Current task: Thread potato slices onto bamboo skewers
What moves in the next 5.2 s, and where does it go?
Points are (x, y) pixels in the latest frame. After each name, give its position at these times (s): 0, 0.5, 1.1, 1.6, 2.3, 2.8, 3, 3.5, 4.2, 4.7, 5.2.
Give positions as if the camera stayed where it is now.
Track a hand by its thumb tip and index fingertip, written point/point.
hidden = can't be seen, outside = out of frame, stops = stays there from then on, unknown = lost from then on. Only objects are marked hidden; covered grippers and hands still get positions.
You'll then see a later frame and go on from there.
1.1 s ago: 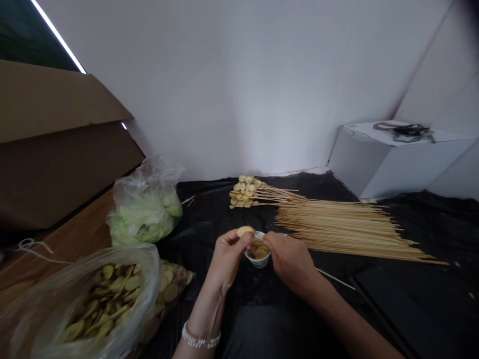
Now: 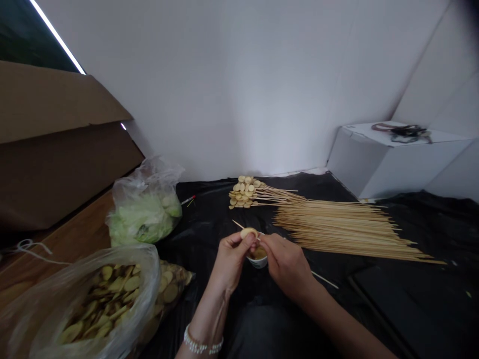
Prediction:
bamboo skewer: (262, 241) (259, 239) (260, 239) (277, 235) (274, 234) (273, 235) (270, 237) (275, 237) (272, 240) (275, 236) (268, 234)
potato slice: (249, 233) (245, 232) (251, 235) (266, 224) (263, 221) (262, 223) (260, 225) (264, 224) (259, 228) (263, 224) (257, 227)
potato slice: hidden hidden hidden hidden hidden hidden hidden (259, 240) (244, 234) (241, 230) (223, 222)
left hand: (254, 235)/(256, 236) (254, 234)/(256, 234) (258, 238)/(261, 237) (252, 241)/(256, 238) (253, 244)/(268, 239) (256, 242)/(263, 238) (258, 242)/(262, 237) (250, 238)/(254, 237) (253, 235)/(247, 219) (243, 230)/(239, 229) (225, 221)/(228, 219)
right hand: (264, 244)/(257, 248) (265, 244)/(258, 249) (263, 244)/(258, 251) (266, 238)/(266, 237) (269, 234)/(264, 234) (268, 236)/(262, 234) (268, 237)/(260, 235) (267, 236)/(263, 239) (260, 242)/(263, 248) (263, 237)/(263, 243) (270, 236)/(264, 238)

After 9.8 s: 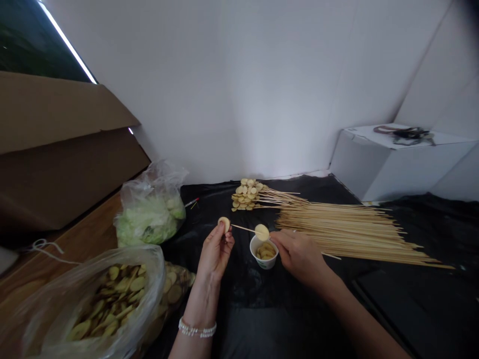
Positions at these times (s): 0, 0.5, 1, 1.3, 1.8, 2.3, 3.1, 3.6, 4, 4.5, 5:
bamboo skewer: (272, 236) (271, 237) (271, 239) (270, 239) (272, 237) (271, 239) (271, 238) (270, 239) (270, 243) (267, 241) (265, 245)
potato slice: (262, 232) (261, 233) (260, 235) (260, 235) (262, 233) (262, 234) (262, 234) (261, 236) (260, 238) (257, 236) (255, 240)
left hand: (225, 223)/(227, 221) (225, 224)/(226, 222) (228, 224)/(230, 223) (229, 225)/(230, 224) (230, 225)/(232, 224) (232, 226)/(233, 225) (233, 226)/(234, 226) (233, 226)/(234, 226) (234, 226)/(235, 227) (222, 223)/(227, 236) (222, 223)/(226, 236)
right hand: (275, 240)/(270, 243) (275, 241)/(269, 243) (273, 242)/(268, 245) (274, 242)/(268, 244) (276, 239)/(273, 245) (274, 241)/(272, 248) (275, 242)/(271, 247) (273, 243)/(269, 249) (270, 246)/(270, 258) (272, 246)/(265, 249) (267, 248)/(263, 258)

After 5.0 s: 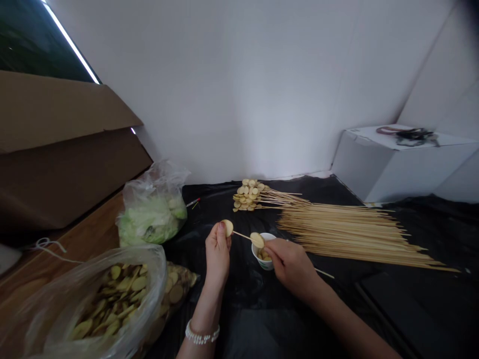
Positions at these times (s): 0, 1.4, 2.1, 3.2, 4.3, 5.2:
left hand: (224, 223)/(228, 236) (231, 224)/(234, 235) (230, 224)/(235, 234) (233, 225)/(237, 235) (230, 224)/(233, 223) (229, 224)/(233, 225)
right hand: (269, 249)/(265, 258) (267, 252)/(272, 269) (270, 249)/(267, 259) (268, 251)/(268, 265) (274, 242)/(271, 248) (275, 241)/(272, 251)

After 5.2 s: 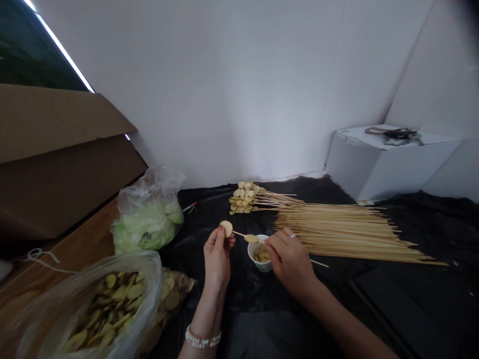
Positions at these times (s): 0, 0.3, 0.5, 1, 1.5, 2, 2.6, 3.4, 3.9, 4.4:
right hand: (269, 243)/(268, 253) (266, 247)/(262, 255) (266, 247)/(262, 254) (263, 250)/(257, 259) (265, 249)/(263, 262) (262, 251)/(258, 262) (261, 251)/(256, 256) (264, 249)/(256, 250) (268, 248)/(261, 249) (267, 248)/(261, 253)

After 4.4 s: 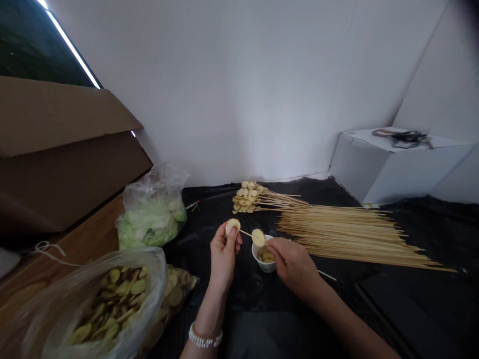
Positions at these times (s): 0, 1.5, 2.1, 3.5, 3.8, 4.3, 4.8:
bamboo skewer: (268, 244) (266, 246) (266, 242) (286, 229) (277, 238) (272, 239) (272, 239)
potato slice: (258, 237) (255, 240) (257, 234) (276, 216) (265, 225) (260, 228) (260, 227)
potato slice: (233, 227) (231, 229) (246, 231) (264, 207) (254, 216) (246, 220) (247, 219)
left hand: (236, 228)/(238, 223) (231, 226)/(235, 231) (249, 232)/(251, 237) (255, 238)/(255, 233) (261, 252)/(268, 246) (263, 254)/(269, 249) (265, 250)/(271, 244)
right hand: (272, 248)/(265, 253) (267, 251)/(259, 255) (269, 246)/(262, 249) (280, 231)/(279, 232) (274, 241)/(271, 244) (272, 242)/(266, 241) (272, 242)/(266, 241)

